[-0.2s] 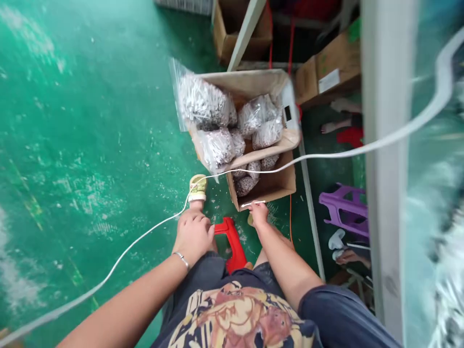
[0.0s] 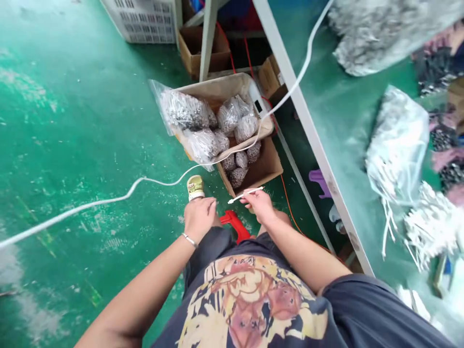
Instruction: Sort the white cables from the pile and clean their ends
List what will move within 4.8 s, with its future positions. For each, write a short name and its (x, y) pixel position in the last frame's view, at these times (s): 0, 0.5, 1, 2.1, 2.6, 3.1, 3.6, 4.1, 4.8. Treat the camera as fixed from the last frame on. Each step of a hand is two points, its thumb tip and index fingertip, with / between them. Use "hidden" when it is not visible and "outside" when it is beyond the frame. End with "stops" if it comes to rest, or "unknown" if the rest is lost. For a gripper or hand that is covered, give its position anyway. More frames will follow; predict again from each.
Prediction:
short white cable: (245, 195) (340, 281) outside (455, 340) (455, 329) (458, 328) (440, 297) (443, 318) (440, 298)
metal tweezers: hidden (408, 289) (408, 289) (408, 289) (404, 282) (386, 257) outside (408, 276) (399, 263)
white cloth: (415, 304) (415, 304) (415, 304) (415, 304) (415, 304) (414, 297) outside stops
left hand: (218, 205)/(221, 204) (317, 285)/(309, 269) outside/(442, 332) outside/(458, 326) outside/(449, 303) outside/(456, 312) outside/(448, 290) outside/(460, 314) outside/(450, 299)
right hand: (244, 193)/(245, 193) (353, 295)/(337, 275) outside outside/(438, 345) (460, 324)/(448, 313) (430, 298)/(419, 289) outside outside/(447, 317) outside/(438, 311)

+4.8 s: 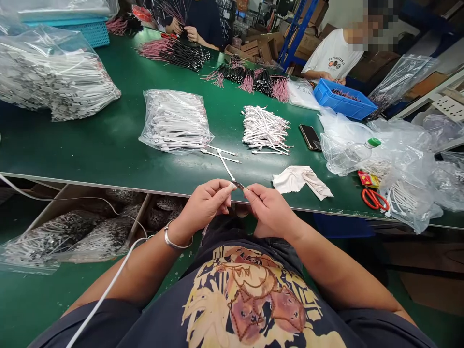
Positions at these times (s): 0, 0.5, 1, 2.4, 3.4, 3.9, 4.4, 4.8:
short white cable: (219, 205) (228, 207) (221, 180) (246, 181) (245, 178) (241, 178) (225, 185) (222, 190)
short white cable: (225, 165) (225, 165) (225, 165) (253, 204) (238, 196) (237, 197) (220, 194) (223, 203)
short white cable: (220, 157) (220, 157) (220, 157) (220, 157) (220, 157) (220, 157) (222, 160) (243, 170)
metal tweezers: (241, 187) (248, 185) (256, 168) (259, 175) (257, 184) (253, 179) (237, 162) (252, 168)
left hand: (234, 189)/(236, 193) (244, 186)/(244, 190) (232, 166)/(230, 171) (259, 175)/(259, 181) (258, 177)/(258, 181) (255, 176)/(254, 182) (224, 168)/(225, 174) (231, 176)/(231, 173)
right hand: (246, 193)/(246, 204) (258, 188)/(254, 197) (259, 171)/(262, 176) (271, 177)/(268, 182) (270, 179)/(259, 188) (265, 177)/(257, 182) (238, 164)/(241, 165) (252, 172)/(258, 177)

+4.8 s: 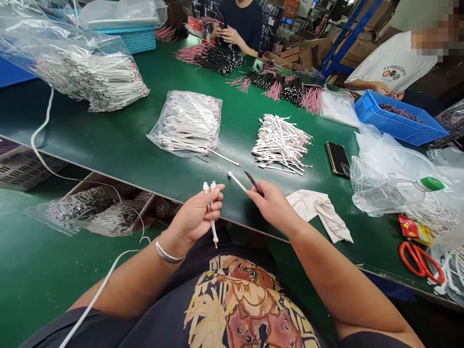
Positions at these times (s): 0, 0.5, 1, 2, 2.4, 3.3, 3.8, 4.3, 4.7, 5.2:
short white cable: (209, 205) (231, 218) (234, 218) (238, 230) (237, 225) (236, 215) (232, 213) (199, 208) (214, 219) (229, 219)
short white cable: (213, 217) (232, 222) (236, 222) (243, 224) (243, 217) (241, 213) (237, 211) (205, 217) (218, 221) (231, 221)
short white cable: (241, 186) (260, 217) (260, 222) (252, 240) (250, 241) (247, 235) (243, 234) (208, 218) (222, 222) (235, 222)
short white cable: (225, 158) (225, 158) (225, 158) (225, 158) (225, 158) (225, 158) (225, 158) (225, 157) (233, 164) (255, 207)
metal tweezers: (254, 184) (278, 227) (276, 234) (273, 212) (281, 203) (262, 226) (265, 209) (237, 155) (245, 164) (277, 218)
left hand: (222, 192)/(224, 187) (242, 199)/(251, 199) (247, 200)/(250, 206) (263, 222)/(262, 231) (265, 219)/(263, 229) (260, 217)/(259, 222) (255, 210)/(252, 217) (214, 187)/(221, 192) (232, 198)/(229, 204) (245, 202)/(249, 200)
right hand: (249, 191)/(255, 198) (268, 232)/(272, 241) (267, 241)/(271, 251) (268, 220)/(260, 215) (274, 211)/(268, 215) (269, 223)/(266, 236) (271, 213)/(265, 219) (237, 166)/(239, 164) (247, 175)/(248, 175) (270, 224)/(273, 232)

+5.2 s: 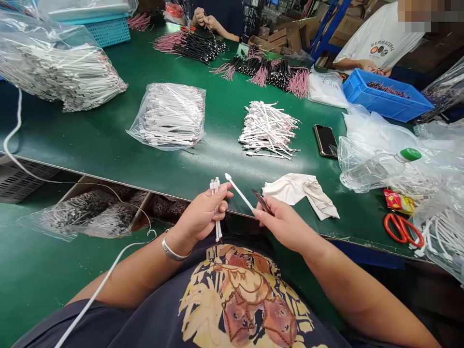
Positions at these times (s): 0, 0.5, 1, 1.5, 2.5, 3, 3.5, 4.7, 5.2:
short white cable: (241, 193) (245, 211) (235, 226) (233, 226) stops
metal tweezers: (262, 202) (258, 227) (255, 199) (252, 202) (251, 210) (253, 202) (252, 207) (247, 204) (254, 201)
left hand: (229, 189)/(233, 187) (240, 194)/(244, 196) (247, 206)/(246, 215) (248, 206)/(245, 217) (247, 206)/(249, 210) (248, 206)/(249, 211) (246, 207)/(248, 214) (244, 207)/(248, 208) (245, 204)/(248, 206)
right hand: (255, 208)/(259, 215) (250, 233)/(255, 240) (262, 206)/(258, 211) (258, 207)/(256, 215) (256, 212)/(254, 225) (260, 206)/(257, 215) (257, 206)/(256, 219) (253, 209)/(253, 221) (263, 208)/(251, 204)

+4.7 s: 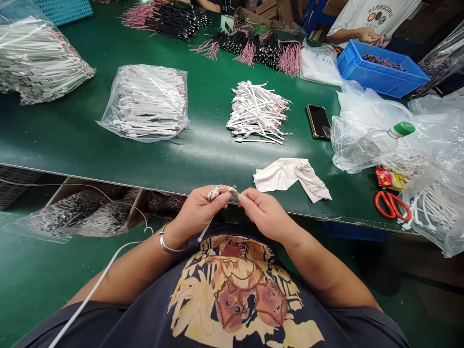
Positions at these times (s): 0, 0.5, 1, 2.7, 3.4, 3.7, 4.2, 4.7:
metal tweezers: (235, 193) (242, 190) (240, 192) (301, 177) (300, 179) (300, 181) (301, 179) (305, 169)
right hand: (241, 198)/(241, 210) (250, 196)/(239, 193) (247, 198)/(241, 205) (306, 187)/(303, 186) (302, 188)/(301, 182) (302, 187)/(301, 180) (302, 186)/(301, 178) (307, 178)/(308, 170)

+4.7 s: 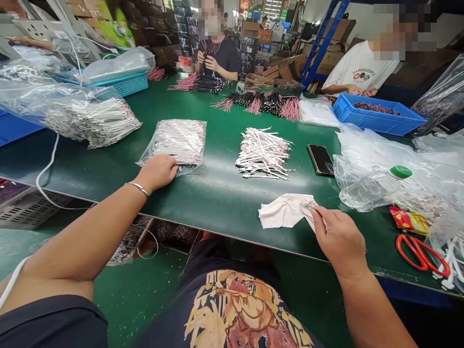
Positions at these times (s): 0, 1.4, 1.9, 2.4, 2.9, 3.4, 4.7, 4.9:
metal tweezers: (310, 207) (309, 203) (309, 203) (330, 222) stops
bunch of white cables: hidden hidden (263, 148) (277, 160) (264, 177) (258, 183) stops
left hand: (178, 168)/(175, 168) (258, 154)/(256, 155) (264, 151)/(259, 150) (275, 173)/(266, 180) (270, 187)/(267, 189) (273, 187)/(270, 190) (251, 198)/(246, 174) (208, 174)/(220, 168)
right hand: (314, 216)/(315, 207) (311, 205)/(308, 205) (313, 205)/(310, 206) (289, 181)/(302, 157) (252, 178)/(262, 153) (273, 168)/(274, 146) unknown

